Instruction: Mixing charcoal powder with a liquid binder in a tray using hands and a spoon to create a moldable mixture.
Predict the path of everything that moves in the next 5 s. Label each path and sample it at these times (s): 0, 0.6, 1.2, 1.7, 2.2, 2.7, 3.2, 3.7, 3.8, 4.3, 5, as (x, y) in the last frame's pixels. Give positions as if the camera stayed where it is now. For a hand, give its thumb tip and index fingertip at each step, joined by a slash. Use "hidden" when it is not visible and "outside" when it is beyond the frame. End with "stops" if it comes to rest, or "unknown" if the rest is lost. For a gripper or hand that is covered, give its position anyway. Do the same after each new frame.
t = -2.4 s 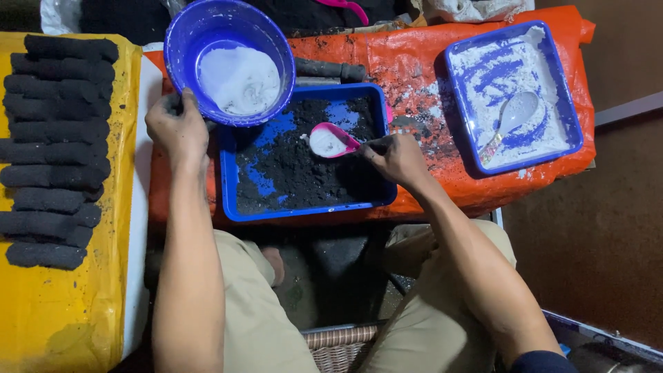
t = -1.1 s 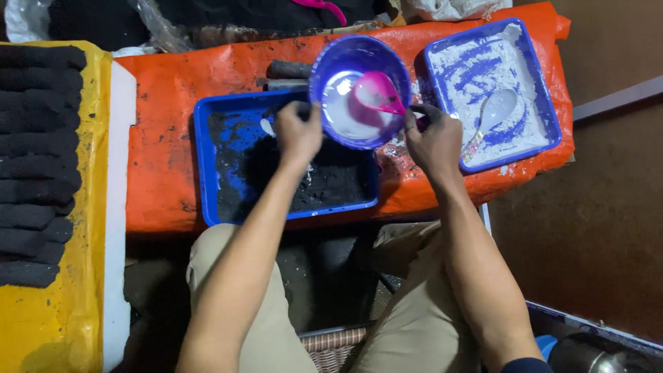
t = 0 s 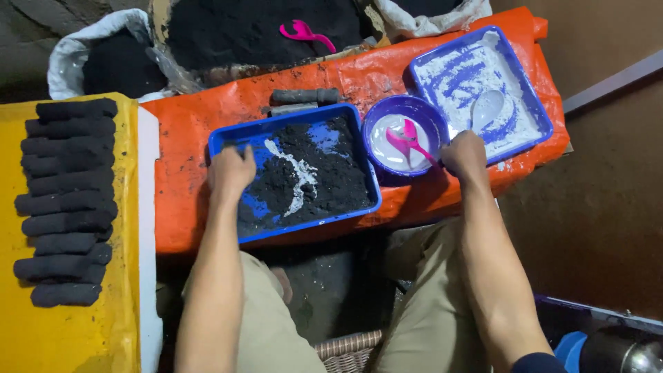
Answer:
black charcoal mixture: (300, 178) (289, 173) (270, 176) (268, 170) (277, 169) (290, 167) (311, 176) (309, 178) (307, 177) (287, 182) (282, 179)
left hand: (252, 150)/(244, 165) (265, 172)/(232, 174) (244, 157)/(226, 148) (243, 140)/(247, 132) (262, 142)/(264, 134) (285, 150)/(282, 134) (312, 188)/(305, 157) (299, 184)/(300, 161) (302, 192)/(299, 155) (279, 175)/(274, 153) (263, 145)/(271, 159)
right hand: (442, 151)/(446, 150) (324, 166)/(326, 149) (268, 143)/(273, 128) (264, 139)/(262, 135) (281, 143)/(281, 127) (290, 136)/(291, 127) (318, 184)/(313, 153) (308, 164)/(309, 151) (301, 175)/(301, 161) (296, 210)/(284, 158) (288, 195)/(288, 160)

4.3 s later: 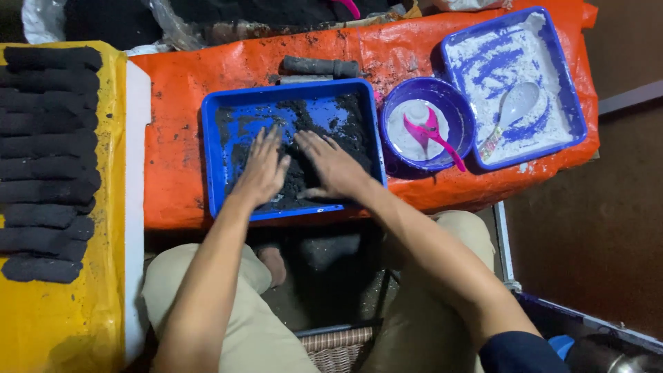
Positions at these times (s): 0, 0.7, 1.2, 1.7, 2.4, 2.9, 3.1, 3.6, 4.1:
black charcoal mixture: (297, 168) (292, 164) (295, 162) (311, 160) (314, 158) (304, 158) (303, 153) (300, 146) (304, 153)
left hand: (288, 158)/(283, 133) (273, 123)/(280, 139) (285, 129)/(292, 144) (312, 186)/(293, 133) (302, 165)/(300, 142) (301, 188)/(276, 150) (297, 175)/(277, 147) (292, 173)/(285, 116) (296, 164)/(294, 138)
right hand: (304, 198)/(295, 140) (295, 180)/(298, 141) (307, 161)/(296, 143) (331, 169)/(323, 147) (328, 165)/(332, 131) (333, 176)/(327, 133) (331, 158)/(326, 137) (296, 173)/(300, 116) (307, 144)/(312, 140)

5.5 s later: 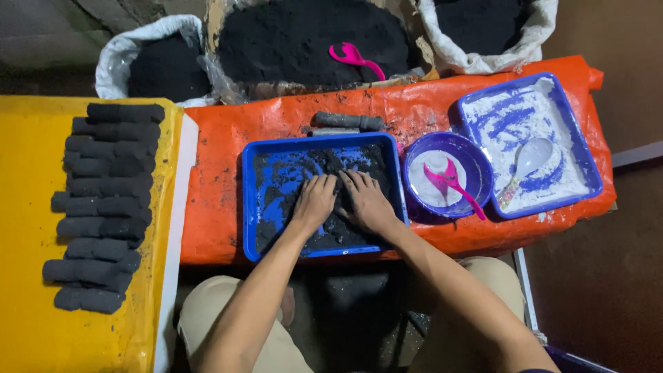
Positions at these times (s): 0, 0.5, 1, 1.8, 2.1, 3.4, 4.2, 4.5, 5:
black charcoal mixture: (340, 202) (341, 197) (339, 196) (334, 193) (337, 185) (340, 187) (332, 187) (335, 187) (331, 192)
left hand: (337, 193)/(334, 180) (321, 183)/(297, 165) (349, 204)/(331, 169) (324, 179)/(323, 174) (327, 173)/(325, 168) (332, 167)/(325, 178) (323, 157)/(323, 170) (318, 165)/(317, 153) (322, 167)/(312, 173)
right hand: (343, 213)/(340, 174) (364, 199)/(369, 176) (338, 225)/(341, 165) (340, 194)/(340, 174) (351, 179)/(347, 168) (359, 181)/(349, 161) (338, 187)/(342, 178) (352, 187)/(341, 169) (341, 185)/(342, 173)

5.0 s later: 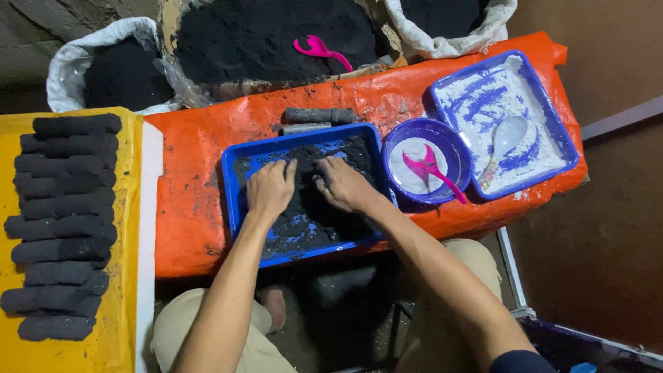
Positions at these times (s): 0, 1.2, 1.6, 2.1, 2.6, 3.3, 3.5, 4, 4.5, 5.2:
black charcoal mixture: (308, 190) (316, 199) (321, 182) (316, 183) (315, 181) (314, 187) (310, 192) (315, 200) (321, 189) (322, 187)
left hand: (296, 164)/(287, 172) (307, 175)/(308, 182) (308, 167)/(308, 172) (299, 157)/(296, 185) (302, 172)/(302, 160) (315, 186)/(300, 162) (318, 189)/(305, 166) (309, 178)/(309, 177) (310, 170)/(310, 163) (308, 172)/(301, 160)
right hand: (316, 182)/(317, 169) (318, 194)/(312, 180) (326, 181)/(319, 160) (323, 188)/(323, 172) (326, 181)/(324, 167) (320, 224)/(315, 159) (310, 220)/(306, 169) (313, 192)/(315, 188) (325, 182)/(322, 166) (333, 194)/(329, 143)

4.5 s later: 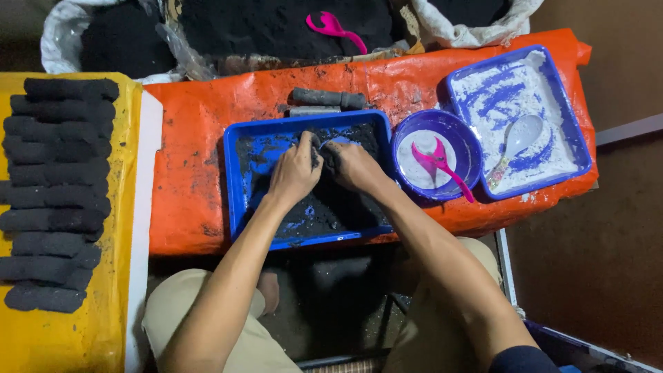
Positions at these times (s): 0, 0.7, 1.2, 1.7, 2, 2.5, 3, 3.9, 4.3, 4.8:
black charcoal mixture: (326, 176) (328, 175) (318, 185) (320, 184) (314, 183) (319, 175) (315, 179) (321, 168) (323, 167) (339, 175)
left hand: (317, 155)/(317, 148) (315, 158)/(307, 144) (319, 170)/(314, 157) (317, 160)/(311, 157) (319, 229)/(282, 167) (323, 197)/(302, 143) (307, 179)/(308, 156) (308, 152)/(305, 135) (311, 142)/(306, 149) (336, 152)/(324, 125)
right hand: (330, 169)/(328, 153) (338, 183)/(338, 129) (317, 204)/(313, 166) (322, 179)/(324, 161) (332, 167)/(334, 152) (338, 210)/(335, 148) (327, 188)/(322, 163) (332, 160)/(334, 153) (332, 160)/(331, 148) (340, 203)/(353, 137)

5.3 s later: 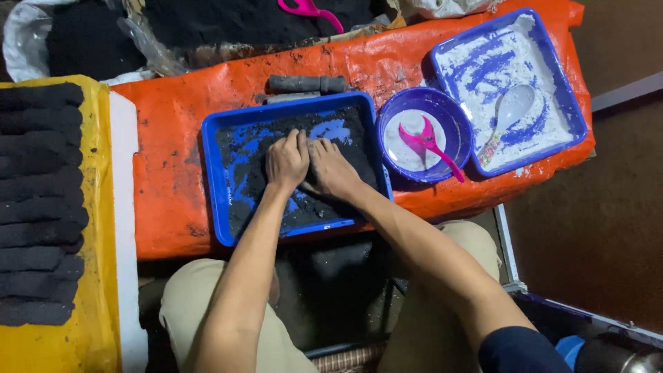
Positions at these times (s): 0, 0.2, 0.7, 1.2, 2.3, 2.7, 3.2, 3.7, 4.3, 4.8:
black charcoal mixture: (309, 171) (305, 172) (304, 164) (301, 171) (307, 164) (304, 157) (305, 157) (303, 165) (310, 165) (318, 167)
left hand: (303, 133)/(300, 145) (293, 134)/(295, 144) (293, 157)/(283, 141) (317, 189)/(284, 143) (288, 137)/(289, 158) (283, 143)/(283, 121) (292, 139)/(289, 131) (292, 162)/(292, 150) (290, 141)/(292, 138) (298, 148)/(305, 133)
right hand: (304, 187)/(306, 148) (314, 173)/(307, 150) (307, 170)/(310, 136) (313, 211)/(304, 140) (315, 171)/(309, 145) (312, 155)/(310, 133) (313, 153)/(314, 133) (308, 161)/(308, 138) (320, 155)/(321, 150) (339, 146)/(335, 124)

